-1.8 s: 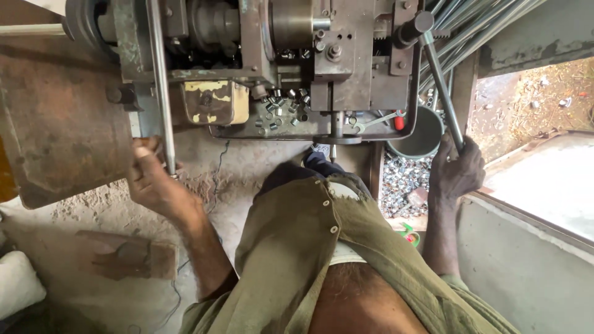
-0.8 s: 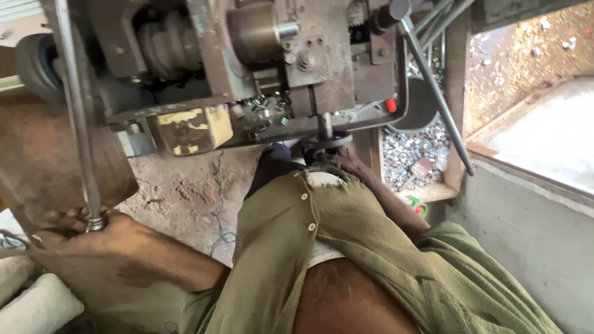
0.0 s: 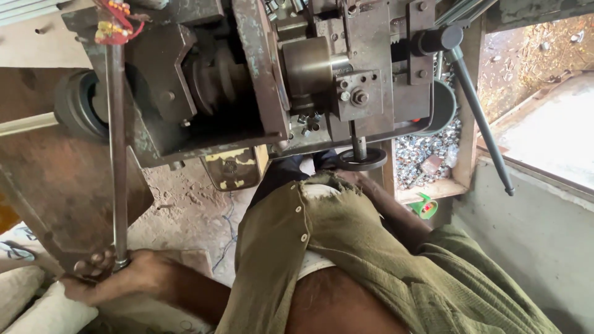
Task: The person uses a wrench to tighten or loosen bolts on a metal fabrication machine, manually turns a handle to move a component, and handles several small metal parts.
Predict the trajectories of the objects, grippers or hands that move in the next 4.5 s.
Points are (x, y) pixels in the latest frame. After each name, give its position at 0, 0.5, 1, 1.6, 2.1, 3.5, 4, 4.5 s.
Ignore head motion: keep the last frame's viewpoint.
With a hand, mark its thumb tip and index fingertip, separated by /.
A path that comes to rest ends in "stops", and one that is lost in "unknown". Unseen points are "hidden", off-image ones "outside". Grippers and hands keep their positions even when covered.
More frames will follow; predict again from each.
long silver lever: (118, 153) (115, 153) (116, 152) (110, 152) (108, 154) (110, 157) (105, 158) (105, 159)
left hand: (63, 286)/(75, 266) (52, 282)/(70, 265) (51, 277)/(72, 265) (56, 281)/(60, 262) (50, 284)/(59, 263) (54, 285)/(53, 266) (52, 288)/(50, 269) (52, 286)/(47, 269)
right hand: (322, 171)/(312, 164) (365, 179)/(360, 180) (345, 172)/(345, 169) (373, 173)/(363, 177) (392, 157)/(371, 168) (347, 160)/(350, 160) (347, 162)/(338, 165) (363, 180)/(351, 178)

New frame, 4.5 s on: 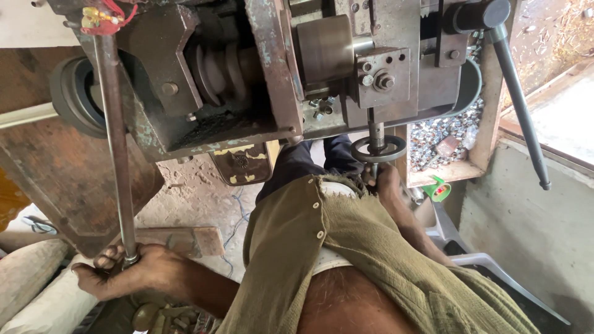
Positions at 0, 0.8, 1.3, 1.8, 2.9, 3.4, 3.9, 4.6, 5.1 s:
long silver lever: (118, 148) (120, 147) (120, 146) (121, 146) (120, 145) (129, 142) (122, 143) (123, 144) (118, 143)
left hand: (78, 277)/(72, 259) (76, 275)/(72, 256) (77, 273)/(77, 255) (77, 274)/(77, 256) (77, 279)/(72, 259) (114, 265)/(100, 261) (82, 283)/(74, 264) (86, 278)/(76, 258) (77, 278)/(70, 256)
right hand: (382, 166)/(369, 163) (401, 163)/(394, 163) (405, 161)/(398, 161) (408, 160)/(400, 158) (390, 157)/(384, 157) (390, 156)/(391, 150) (366, 164)/(362, 154) (398, 153)/(379, 163) (426, 155)/(393, 168)

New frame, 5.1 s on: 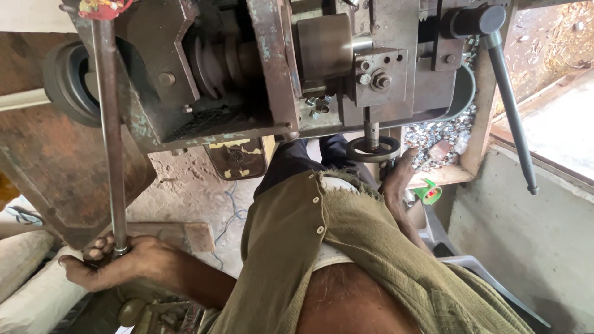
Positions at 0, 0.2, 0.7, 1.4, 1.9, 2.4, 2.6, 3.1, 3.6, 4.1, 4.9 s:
long silver lever: (111, 137) (113, 138) (115, 137) (109, 141) (125, 136) (114, 134) (114, 134) (115, 132) (113, 135) (114, 131) (100, 136)
left hand: (66, 273)/(59, 251) (66, 272)/(60, 249) (68, 272)/(63, 250) (70, 278)/(67, 255) (92, 266)/(101, 257) (70, 272)/(72, 250) (70, 271)/(76, 251) (68, 265)/(62, 246) (69, 271)/(62, 254) (66, 268)/(64, 249) (69, 278)/(61, 255)
right hand: (418, 154)/(387, 167) (422, 154)/(391, 168) (427, 152)/(401, 168) (382, 166)/(376, 167) (376, 154)/(376, 146) (374, 154)/(374, 150) (366, 161)/(361, 165) (416, 154)/(385, 166) (421, 154)/(395, 171) (352, 158)/(352, 163) (354, 154)/(350, 145)

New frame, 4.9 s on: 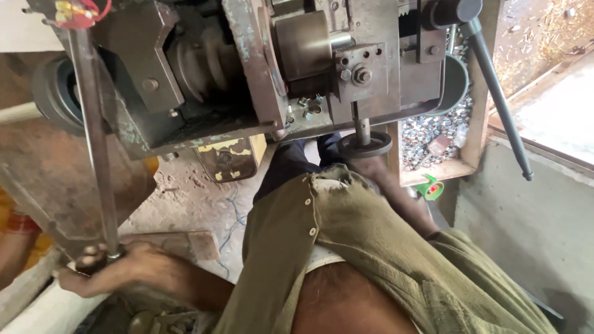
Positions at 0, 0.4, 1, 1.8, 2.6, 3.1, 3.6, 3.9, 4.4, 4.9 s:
long silver lever: (97, 142) (106, 142) (108, 141) (105, 142) (94, 149) (101, 147) (102, 144) (104, 142) stops
right hand: (347, 153)/(343, 144) (350, 162)/(347, 149) (405, 148)/(380, 164) (413, 148)/(388, 167) (361, 169)/(353, 170) (346, 149)/(342, 143) (349, 161)/(350, 161) (399, 146)/(372, 150) (410, 150)/(385, 168) (412, 149)/(386, 168)

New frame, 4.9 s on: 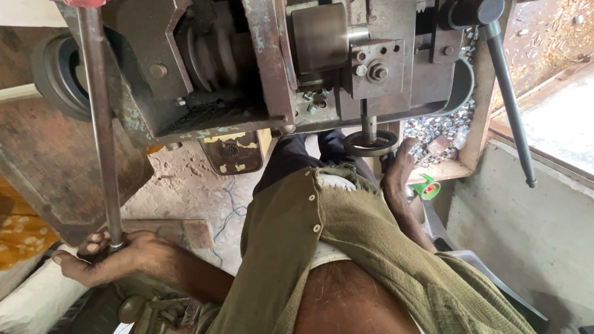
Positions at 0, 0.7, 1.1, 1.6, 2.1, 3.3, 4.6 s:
long silver lever: (103, 130) (105, 127) (93, 142) (95, 135) (97, 143) (101, 135) (122, 139)
left hand: (62, 262)/(51, 250) (65, 264)/(52, 249) (67, 278)/(60, 256) (72, 264)/(77, 249) (63, 274)/(55, 254) (60, 265)/(49, 254) (99, 255)/(112, 251)
right hand: (416, 144)/(388, 162) (348, 148)/(347, 145) (355, 159)/(350, 154) (341, 152)/(341, 143) (346, 152)/(346, 148) (415, 141)/(395, 163) (373, 163)/(365, 163)

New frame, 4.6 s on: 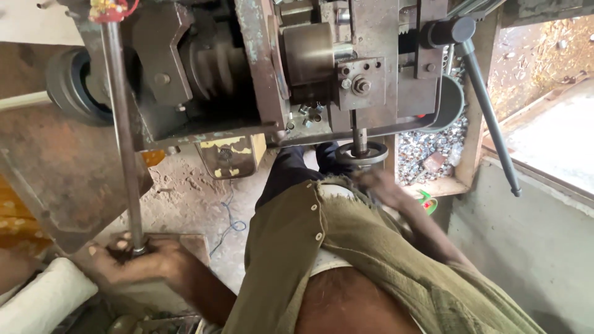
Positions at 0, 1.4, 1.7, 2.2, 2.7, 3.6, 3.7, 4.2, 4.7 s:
long silver lever: (125, 137) (188, 134) (176, 133) (175, 134) (185, 206) stops
dark grey lever: (489, 116) (489, 116) (489, 116) (489, 116) (489, 116) (489, 116) (469, 116) (436, 92) (430, 221)
black handwheel with crank handle: (361, 153) (371, 165) stops
short shiny metal sleeve: hidden (395, 7) (444, 75) (409, 120) (337, 161) (294, 170) (288, 177) (308, 176) (358, 153)
left hand: (90, 253)/(103, 251) (162, 197)/(160, 191) (156, 201)/(153, 196) (158, 176)/(155, 171) (312, 208)/(293, 197) (292, 180)/(288, 162) (287, 184)/(283, 168) (309, 186)/(303, 167) (357, 162)/(357, 143)
right hand: (366, 178)/(359, 178) (399, 13)/outside (440, 86)/(450, 67) (424, 132)/(397, 126) (346, 166)/(332, 165) (410, 86)/(417, 79) (426, 58)/(444, 45) (410, 51)/(435, 20) (466, 216)/(477, 200)

